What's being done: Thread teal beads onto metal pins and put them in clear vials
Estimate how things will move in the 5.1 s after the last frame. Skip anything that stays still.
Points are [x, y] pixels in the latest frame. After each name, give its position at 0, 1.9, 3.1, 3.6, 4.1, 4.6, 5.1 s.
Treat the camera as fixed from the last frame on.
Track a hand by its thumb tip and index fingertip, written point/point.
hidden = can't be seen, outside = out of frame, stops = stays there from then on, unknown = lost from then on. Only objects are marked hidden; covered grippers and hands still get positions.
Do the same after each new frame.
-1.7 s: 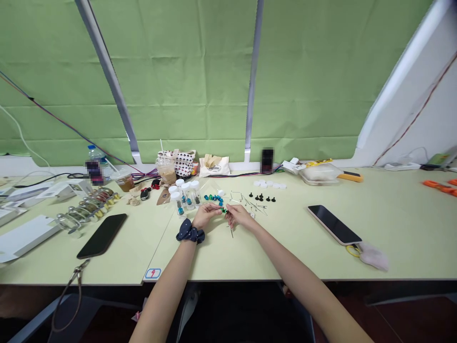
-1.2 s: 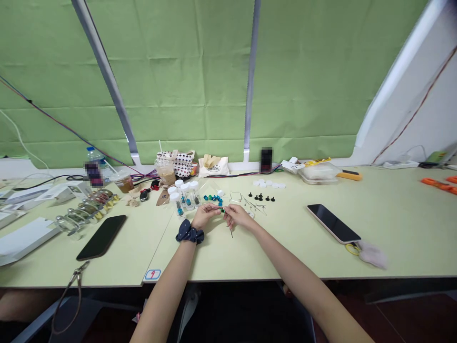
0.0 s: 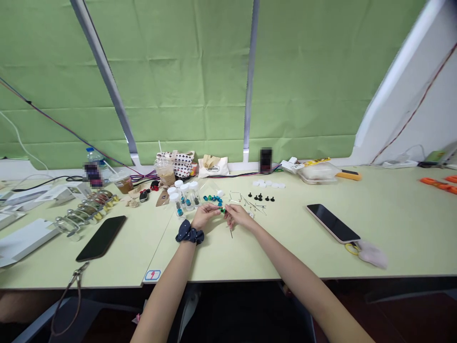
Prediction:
green bead on a pin: [223, 211] [240, 198] [238, 203] [241, 202] [235, 203] [222, 203] [218, 204]
clear vial: hidden hidden [228, 208] [232, 207] [228, 206] [219, 204] [216, 204]
white vial cap: hidden hidden hidden hidden [224, 213] [217, 211] [211, 213]
left hand: [220, 212]/[219, 208] [227, 187]/[223, 185] [229, 212]/[229, 197] [232, 213]/[232, 199] [229, 212]/[228, 197] [220, 207]/[217, 193] [215, 207]/[214, 196]
right hand: [225, 206]/[226, 214] [248, 184]/[241, 187] [252, 185]/[247, 193] [256, 185]/[251, 195] [251, 185]/[243, 188] [237, 196]/[237, 198] [227, 229]/[228, 229]

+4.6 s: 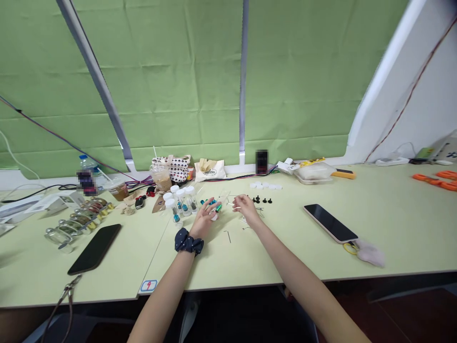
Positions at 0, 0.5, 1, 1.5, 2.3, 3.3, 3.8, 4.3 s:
clear vial: [216, 209] [213, 209] [217, 214] [217, 212] [214, 213] [219, 217] stops
white vial cap: [214, 216] [208, 218] [212, 222] [212, 222] [211, 222] [224, 211] stops
left hand: [217, 212]/[214, 198] [212, 212]/[211, 201] [218, 217]/[217, 203] [217, 216]/[216, 202] [216, 216]/[214, 204] [220, 215]/[222, 211] stops
right hand: [234, 200]/[234, 202] [225, 233]/[227, 234] [250, 191]/[250, 193] [247, 191]/[246, 194] unknown

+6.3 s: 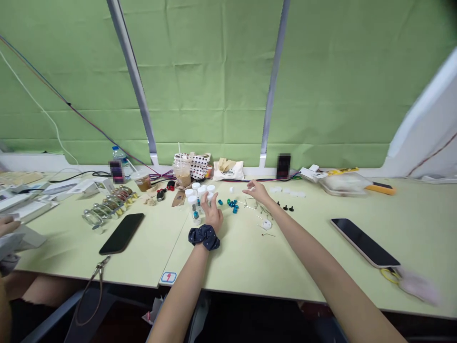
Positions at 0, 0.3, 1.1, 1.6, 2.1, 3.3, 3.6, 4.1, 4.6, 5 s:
teal bead: hidden hidden hidden hidden [233, 217] [237, 217] [237, 218] [240, 219] [241, 221] [243, 225]
thin metal pin: hidden hidden hidden [251, 206] [251, 207] [246, 208] [246, 209] [247, 210] [243, 213] [243, 213]
left hand: [215, 211]/[218, 194] [215, 209]/[218, 193] [238, 219]/[241, 211] [235, 217]/[238, 217] [235, 219]/[236, 216] [240, 220]/[237, 214] [241, 222]/[240, 215] [243, 224]/[245, 217] [244, 226]/[245, 219] [248, 219]/[248, 221]
right hand: [243, 191]/[247, 187] [252, 193]/[255, 188] [258, 194]/[265, 193] [257, 201]/[253, 201] [258, 208]/[256, 210] [248, 210]/[245, 205] [249, 211]/[244, 207] [250, 212]/[246, 208] [246, 214]/[240, 212] [249, 210]/[245, 205]

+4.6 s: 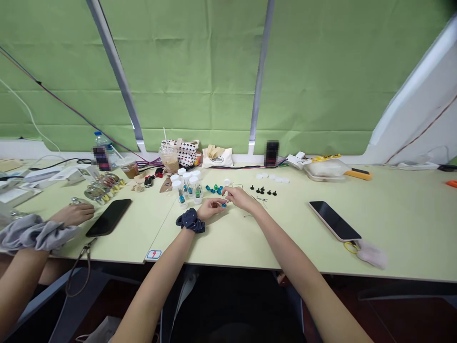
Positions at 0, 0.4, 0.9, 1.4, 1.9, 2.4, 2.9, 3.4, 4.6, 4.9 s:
left hand: [226, 209]/[228, 203] [230, 203]/[230, 204] [225, 199]/[226, 200] stops
right hand: [229, 198]/[223, 196] [231, 194]/[228, 189] [262, 197]/[260, 196] [255, 201]/[253, 200] [247, 202]/[248, 201] [246, 198]/[246, 199] [236, 192]/[237, 193] [249, 194]/[250, 195] [250, 207]/[248, 208] [250, 207]/[247, 208]

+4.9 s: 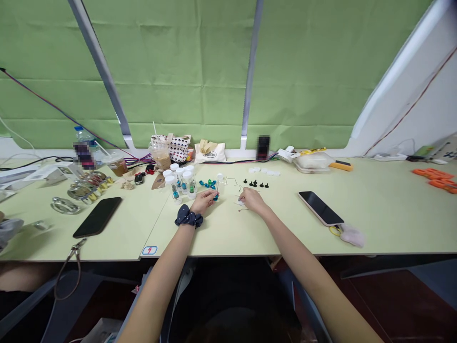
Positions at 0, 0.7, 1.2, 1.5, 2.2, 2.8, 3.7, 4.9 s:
teal bead: [216, 199] [229, 202] [230, 203] [230, 203] [229, 203] [230, 203] [227, 198] [223, 198]
thin metal pin: [217, 191] [229, 191] [229, 193] [229, 194] [228, 193] [228, 193] [224, 189] [223, 189]
left hand: [218, 193]/[219, 193] [230, 196]/[229, 198] [230, 197]/[229, 199] [230, 198]/[229, 200] [230, 198]/[229, 200] [230, 198]/[229, 200] [226, 200]/[226, 194] [229, 203]/[224, 199]
right hand: [244, 199]/[240, 201] [241, 200]/[237, 201] [238, 200]/[235, 202] [237, 201]/[235, 201] [238, 201]/[234, 202] [237, 201]/[235, 202] [233, 195]/[229, 195] [230, 197]/[226, 197]

